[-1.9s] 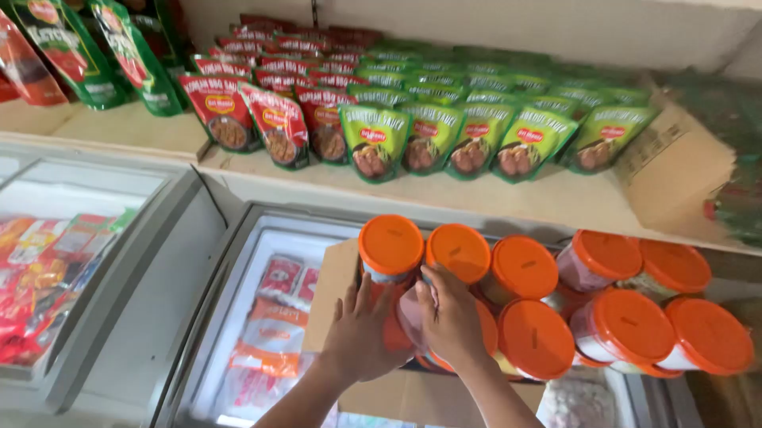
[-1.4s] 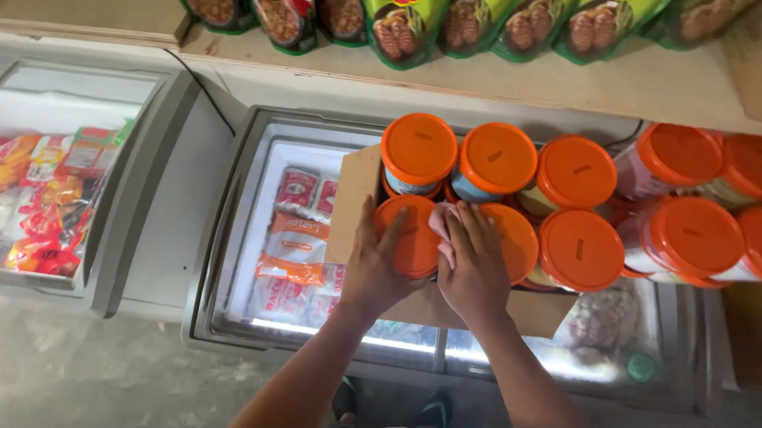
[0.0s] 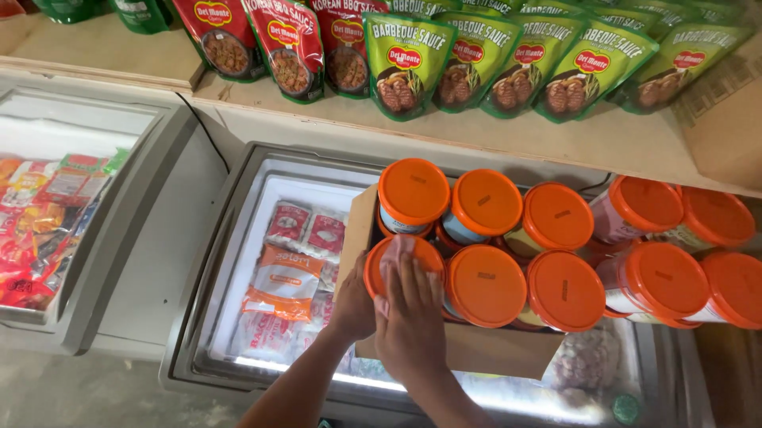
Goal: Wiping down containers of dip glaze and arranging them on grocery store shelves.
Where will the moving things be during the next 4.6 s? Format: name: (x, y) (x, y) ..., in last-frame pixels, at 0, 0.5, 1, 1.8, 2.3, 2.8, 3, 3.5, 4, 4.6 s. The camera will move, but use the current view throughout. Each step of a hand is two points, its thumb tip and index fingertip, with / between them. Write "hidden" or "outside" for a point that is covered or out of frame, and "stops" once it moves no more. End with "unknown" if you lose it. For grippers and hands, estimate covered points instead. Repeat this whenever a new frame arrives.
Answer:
pink wiping cloth: (396, 256) (397, 252) (414, 299) (418, 267) (366, 324) (387, 281) (408, 260) (420, 272) (378, 265) (392, 244)
left hand: (396, 293)/(382, 251) (403, 301)/(386, 253) (402, 290)/(388, 253) (407, 310)/(377, 246) (390, 289)/(371, 250) (396, 311)/(361, 249) (390, 286)/(374, 251) (404, 308)/(380, 251) (392, 293)/(374, 251) (390, 299)/(375, 259)
right hand: (380, 299)/(390, 262) (398, 284)/(412, 245) (431, 312)/(430, 283) (426, 304)/(411, 264) (368, 311)/(368, 282) (380, 283)/(404, 232) (386, 276)/(411, 239) (411, 322)/(412, 291) (370, 314)/(373, 275) (360, 290)/(363, 254)

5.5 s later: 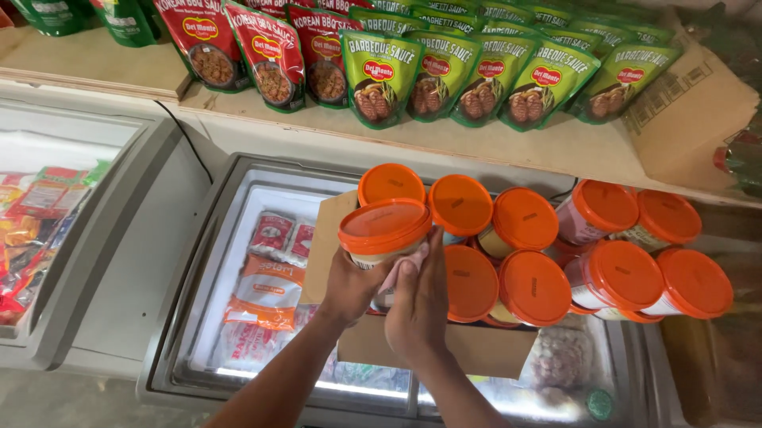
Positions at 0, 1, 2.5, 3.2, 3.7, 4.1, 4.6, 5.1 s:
pink wiping cloth: (402, 269) hidden (488, 233) (512, 216) outside outside outside hidden
orange-lidded tiramisu dip glaze tub: (385, 247) (429, 235) (409, 198) (465, 99) outside outside outside outside
left hand: (398, 257)/(383, 223) (410, 237)/(376, 206) (352, 171)/(424, 168) (491, 109)/(451, 58) outside outside outside outside
right hand: (413, 262)/(437, 227) (479, 234)/(447, 217) (464, 279)/(465, 246) (482, 213)/(543, 146) outside outside outside outside

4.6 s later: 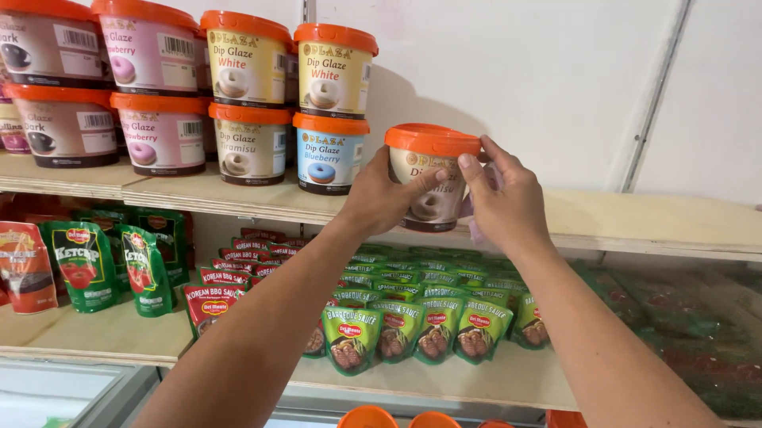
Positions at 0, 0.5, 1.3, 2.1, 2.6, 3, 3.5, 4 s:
pink wiping cloth: (479, 200) hidden hidden hidden hidden hidden hidden (415, 173)
orange-lidded tiramisu dip glaze tub: (430, 176) (421, 164) (396, 145) (389, 143) (388, 141) (387, 141) (388, 140) (390, 133)
left hand: (440, 172)/(411, 152) (417, 242)/(362, 206) (398, 231)/(369, 196) (396, 227)/(368, 193) (395, 227)/(369, 192) (394, 225)/(370, 194) (394, 225)/(370, 192) (389, 222)/(373, 188)
right hand: (462, 161)/(480, 140) (440, 163)/(444, 124) (412, 139)/(408, 114) (413, 134)/(402, 116) (406, 131)/(401, 112) (409, 132)/(402, 114) (407, 128)/(400, 109) (407, 183)/(418, 183)

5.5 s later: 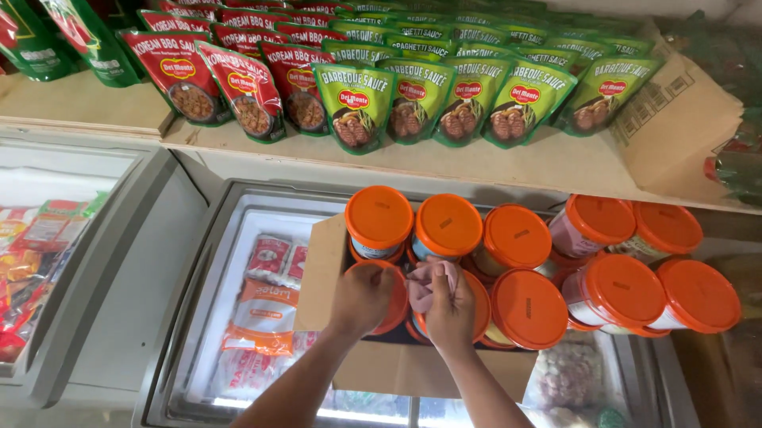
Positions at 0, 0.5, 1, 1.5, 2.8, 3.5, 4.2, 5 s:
pink wiping cloth: (429, 283) (518, 254) (546, 286) (541, 280) (483, 271) (499, 270) (470, 271) (495, 260)
orange-lidded tiramisu dip glaze tub: (376, 298) (462, 286) (486, 297) (491, 302) (499, 286) (484, 299) (486, 292) (488, 293)
left hand: (390, 270)/(386, 278) (488, 255)/(468, 263) (497, 242)/(487, 231) (523, 355)/(473, 269) (484, 318)/(475, 266) (508, 345)/(482, 269) (487, 327)/(467, 263) (509, 335)/(477, 263)
right hand: (440, 266)/(424, 273) (509, 241)/(490, 238) (525, 280)/(524, 261) (535, 276)/(529, 256) (447, 323)/(441, 274) (501, 287)/(516, 274) (460, 288)/(461, 268) (493, 269)/(491, 250)

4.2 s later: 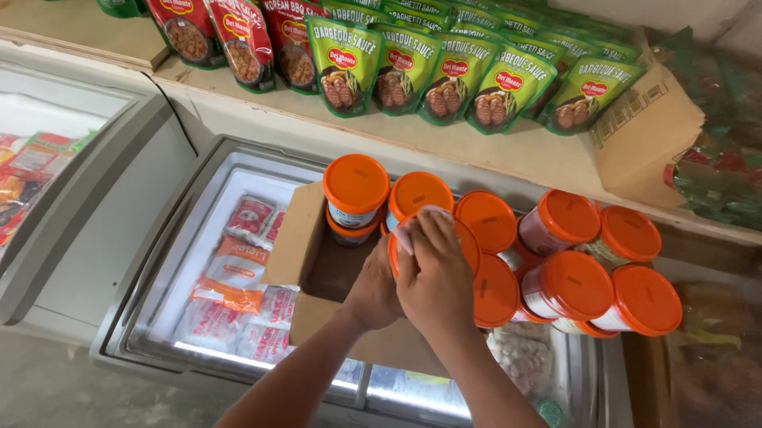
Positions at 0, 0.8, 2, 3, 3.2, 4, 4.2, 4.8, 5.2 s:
pink wiping cloth: (417, 228) (446, 226) (386, 274) (451, 227) (439, 236) (498, 303) (512, 314) (551, 258) (548, 274)
orange-lidded tiramisu dip glaze tub: (433, 256) (436, 258) (435, 255) (426, 255) (435, 255) (441, 258) (440, 238) (491, 322) (507, 364)
left hand: (429, 289)/(420, 227) (449, 300)/(430, 229) (416, 285)/(414, 263) (435, 300)/(419, 230) (423, 287)/(423, 235) (448, 305)/(425, 229) (460, 282)/(418, 222) (481, 351)/(493, 297) (485, 392)/(512, 323)
right hand: (404, 242)/(410, 226) (442, 233)/(444, 217) (410, 276)/(408, 252) (444, 241)/(455, 219) (400, 256)/(405, 236) (522, 309)/(500, 282) (557, 317)/(551, 275) (552, 250)/(497, 228) (565, 269)/(504, 247)

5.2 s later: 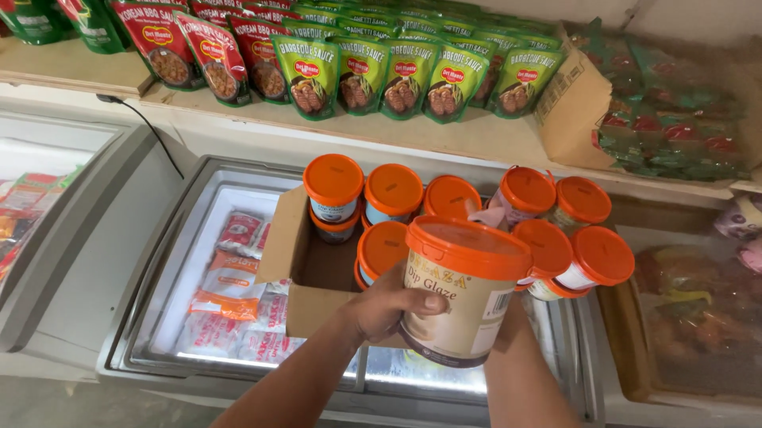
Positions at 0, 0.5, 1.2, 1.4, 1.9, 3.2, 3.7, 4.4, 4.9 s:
pink wiping cloth: (488, 216) (483, 232) (474, 257) (426, 226) hidden (426, 202) (400, 18) outside outside
orange-lidded tiramisu dip glaze tub: (462, 291) (451, 262) (490, 235) (484, 238) (465, 263) (494, 153) outside outside outside
left hand: (438, 301)/(463, 259) (444, 276)/(435, 243) (478, 279)/(481, 232) (485, 280)/(442, 223) (409, 228)/(458, 245) (487, 221)/(440, 169) (456, 56)/outside outside outside
right hand: (499, 209)/(452, 201) (508, 258)/(462, 219) (472, 250)/(536, 219) (467, 272)/(533, 227) (490, 301)/(534, 228) (458, 208)/(499, 130) outside outside outside

